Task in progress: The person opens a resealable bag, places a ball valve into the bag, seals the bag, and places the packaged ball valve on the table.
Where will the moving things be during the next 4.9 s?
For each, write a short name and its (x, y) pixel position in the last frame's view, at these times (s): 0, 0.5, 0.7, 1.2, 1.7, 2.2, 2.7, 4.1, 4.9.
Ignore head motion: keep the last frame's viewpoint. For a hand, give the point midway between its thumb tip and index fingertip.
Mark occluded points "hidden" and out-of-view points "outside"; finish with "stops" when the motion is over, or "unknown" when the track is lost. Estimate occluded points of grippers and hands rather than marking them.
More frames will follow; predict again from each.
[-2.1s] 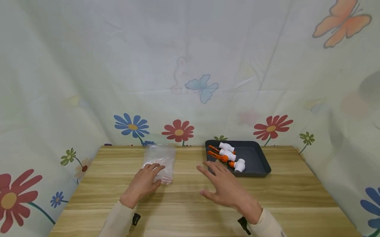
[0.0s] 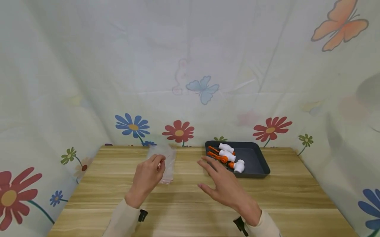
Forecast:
clear resealable bag with red zip strip: (162, 160) (167, 158) (174, 160) (184, 163) (188, 160) (189, 157) (194, 166) (193, 179) (190, 182)
left hand: (168, 160) (174, 160) (177, 161) (185, 162) (190, 164) (195, 165) (192, 166) (187, 166) (185, 167)
right hand: (200, 171) (198, 169) (196, 169) (194, 169) (195, 167) (202, 165) (209, 167) (208, 167) (219, 153)

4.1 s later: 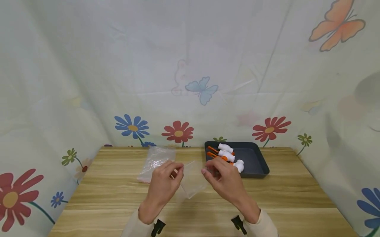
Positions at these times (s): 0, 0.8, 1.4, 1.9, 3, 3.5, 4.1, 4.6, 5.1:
clear resealable bag with red zip strip: (192, 180) (189, 182) (188, 183) stops
white ball valve with orange handle: (224, 157) (224, 157) (224, 157) hidden (225, 153) (226, 153) (233, 152) (231, 144) (223, 147)
right hand: (207, 168) (218, 153) (214, 150) (210, 152) (212, 154) (222, 149) (236, 144) (236, 137) (232, 142)

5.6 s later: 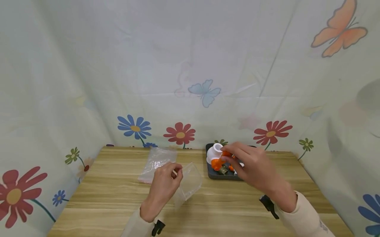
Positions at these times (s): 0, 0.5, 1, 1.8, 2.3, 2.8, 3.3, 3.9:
white ball valve with orange handle: (216, 157) (201, 166) (195, 172) (193, 175) (192, 182) (190, 187) (187, 192) (183, 189)
left hand: (185, 169) (186, 168) (187, 168) (191, 167) (192, 167) (191, 167) (187, 164) (182, 160)
right hand: (223, 155) (207, 167) (200, 174) (195, 174) (194, 179) (195, 179) (197, 174) (205, 183)

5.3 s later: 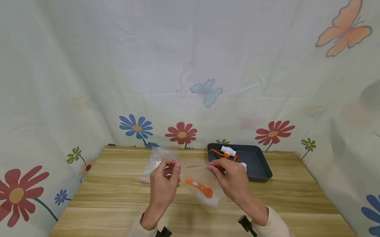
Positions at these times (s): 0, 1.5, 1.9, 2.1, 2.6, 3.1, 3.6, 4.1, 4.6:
left hand: (183, 164) (205, 170) (205, 172) (203, 172) (202, 172) (199, 173) (203, 173) (198, 175) (196, 176)

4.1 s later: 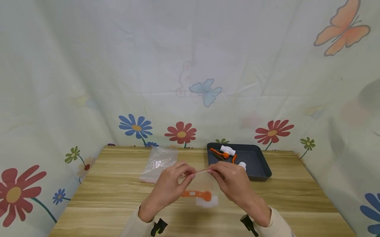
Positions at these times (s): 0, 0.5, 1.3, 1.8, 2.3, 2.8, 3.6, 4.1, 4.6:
left hand: (198, 174) (196, 175) (192, 177) (190, 176) (188, 176) (185, 174) (192, 175) stops
right hand: (210, 170) (212, 169) (215, 169) (215, 168) (217, 168) (219, 167) (216, 167) (214, 167) (212, 168)

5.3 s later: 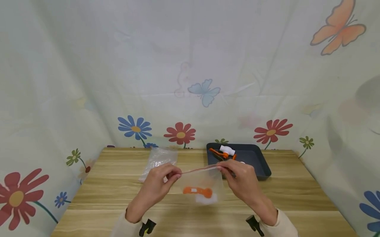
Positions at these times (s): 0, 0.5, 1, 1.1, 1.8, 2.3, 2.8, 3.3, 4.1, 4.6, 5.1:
clear resealable bag with red zip strip: (200, 187) (197, 182) (197, 178) (197, 176) (196, 165) stops
white ball valve with orange handle: (205, 196) (198, 192) (196, 188) (196, 187) (195, 176) (195, 172) stops
left hand: (184, 174) (183, 170) (183, 163) (183, 159) (183, 148) (183, 150) (182, 148) (183, 148) (179, 163) (170, 172) (166, 179)
right hand: (219, 167) (217, 166) (214, 157) (213, 154) (211, 143) (209, 145) (208, 144) (210, 143) (212, 157) (212, 164) (211, 172)

